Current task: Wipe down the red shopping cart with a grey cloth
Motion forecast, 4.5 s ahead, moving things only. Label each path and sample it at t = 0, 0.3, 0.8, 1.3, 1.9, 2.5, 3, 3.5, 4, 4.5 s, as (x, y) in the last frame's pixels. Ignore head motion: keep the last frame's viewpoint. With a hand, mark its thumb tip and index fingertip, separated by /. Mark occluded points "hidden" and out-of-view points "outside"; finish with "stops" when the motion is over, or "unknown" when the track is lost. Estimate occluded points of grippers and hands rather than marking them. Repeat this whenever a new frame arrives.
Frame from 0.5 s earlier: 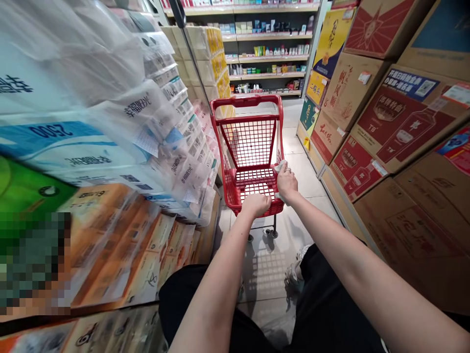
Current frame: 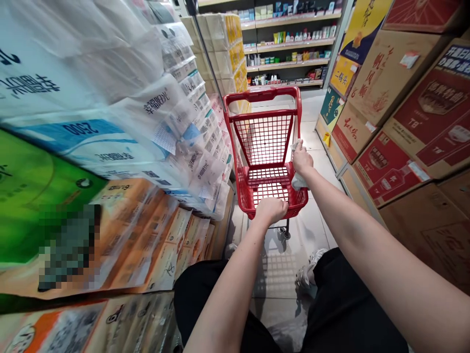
red shopping cart: (264, 155) (268, 154) (278, 156) (280, 149) (273, 152) stops
grey cloth: (298, 173) (302, 176) (309, 183) (310, 174) (303, 186) (298, 190) (328, 174) (305, 176) (301, 170) (304, 178)
left hand: (285, 202)/(279, 210) (283, 197)/(278, 203) (291, 200)/(285, 206) (293, 189)/(287, 195) (286, 194)/(280, 200) (282, 196)/(277, 202) (283, 196)/(279, 202) (285, 194)/(280, 200) (284, 195)/(280, 201) (280, 195)/(270, 204)

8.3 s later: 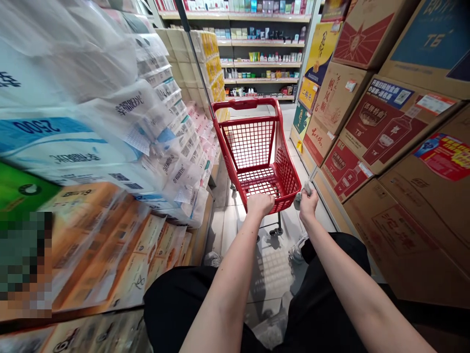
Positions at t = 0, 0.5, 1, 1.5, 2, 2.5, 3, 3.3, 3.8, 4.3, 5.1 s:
grey cloth: (302, 194) (296, 185) (283, 191) (298, 185) (296, 191) (302, 183) (297, 188) (305, 182) (299, 192) (288, 210) (297, 201)
right hand: (304, 191)/(305, 192) (301, 189)/(297, 185) (289, 195)/(283, 190) (300, 186)/(296, 183) (294, 195)/(289, 189) (305, 185)/(301, 181) (296, 193)/(296, 185) (305, 185)/(306, 177) (295, 195)/(302, 186) (285, 215)/(286, 204) (297, 200)/(294, 199)

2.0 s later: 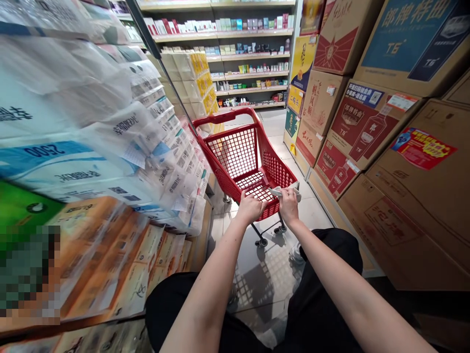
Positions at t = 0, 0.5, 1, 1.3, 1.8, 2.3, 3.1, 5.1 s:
grey cloth: (283, 191) (290, 183) (285, 188) (293, 182) (287, 192) (279, 210) (287, 201) (289, 197)
right hand: (282, 195)/(278, 190) (292, 185)/(289, 182) (284, 193)/(284, 186) (293, 185)/(293, 177) (283, 194)/(290, 186) (276, 215)/(277, 204) (286, 199)/(284, 199) (289, 195)/(287, 192)

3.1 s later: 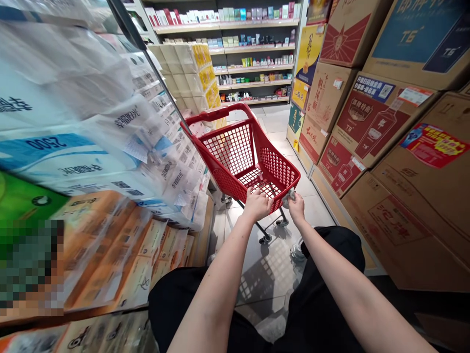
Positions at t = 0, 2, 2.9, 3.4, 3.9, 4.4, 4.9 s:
grey cloth: (290, 198) (292, 194) (280, 193) (294, 182) (278, 196) (282, 191) (277, 197)
left hand: (274, 200)/(269, 207) (272, 201)/(268, 207) (274, 205)/(270, 205) (272, 207)/(271, 206) (268, 209)/(265, 207) (265, 210)/(268, 204) (260, 210)/(263, 207)
right hand: (289, 196)/(287, 196) (292, 192)/(291, 189) (283, 193)/(282, 190) (295, 179)/(293, 177) (276, 202)/(276, 185) (284, 196)/(279, 190) (270, 206)/(268, 194)

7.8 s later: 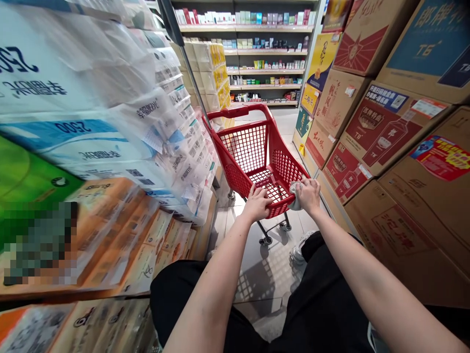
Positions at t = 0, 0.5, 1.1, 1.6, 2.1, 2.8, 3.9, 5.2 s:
grey cloth: (295, 195) (282, 200) (304, 182) (296, 190) (285, 210) (283, 212) (286, 212) (280, 218)
left hand: (268, 208)/(271, 207) (268, 208)/(271, 206) (270, 207)/(272, 204) (270, 208)/(273, 204) (274, 208)/(276, 205) (270, 205)/(272, 203) (270, 205)/(273, 202) (278, 206)/(279, 202)
right hand: (297, 185)/(295, 186) (280, 201)/(278, 195) (303, 188)/(305, 180) (295, 194)/(302, 185) (290, 210)/(288, 204) (286, 208)/(284, 204) (287, 211)/(285, 209) (281, 215)/(279, 208)

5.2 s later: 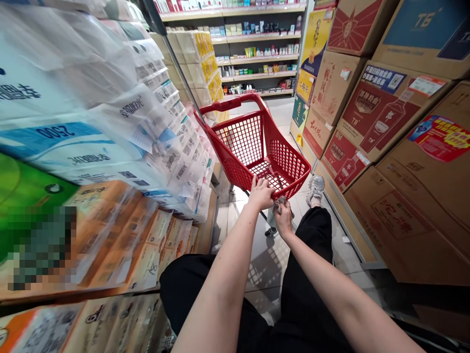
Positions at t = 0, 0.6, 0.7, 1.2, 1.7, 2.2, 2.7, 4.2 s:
grey cloth: (276, 211) (282, 210) (281, 210) (276, 206) (278, 191) (283, 185) (299, 185) (305, 193)
left hand: (274, 199)/(274, 195) (271, 199)/(272, 195) (270, 198)/(271, 194) (265, 196)/(266, 193) (264, 196)/(266, 190) (267, 197)/(268, 191) (270, 198)/(272, 190) (276, 186)/(273, 181)
right hand: (277, 208)/(275, 201) (284, 203)/(283, 198) (284, 204)/(281, 199) (281, 199)/(279, 196) (277, 183)/(276, 180) (283, 179)/(280, 173) (296, 172)/(296, 175) (308, 176)/(304, 183)

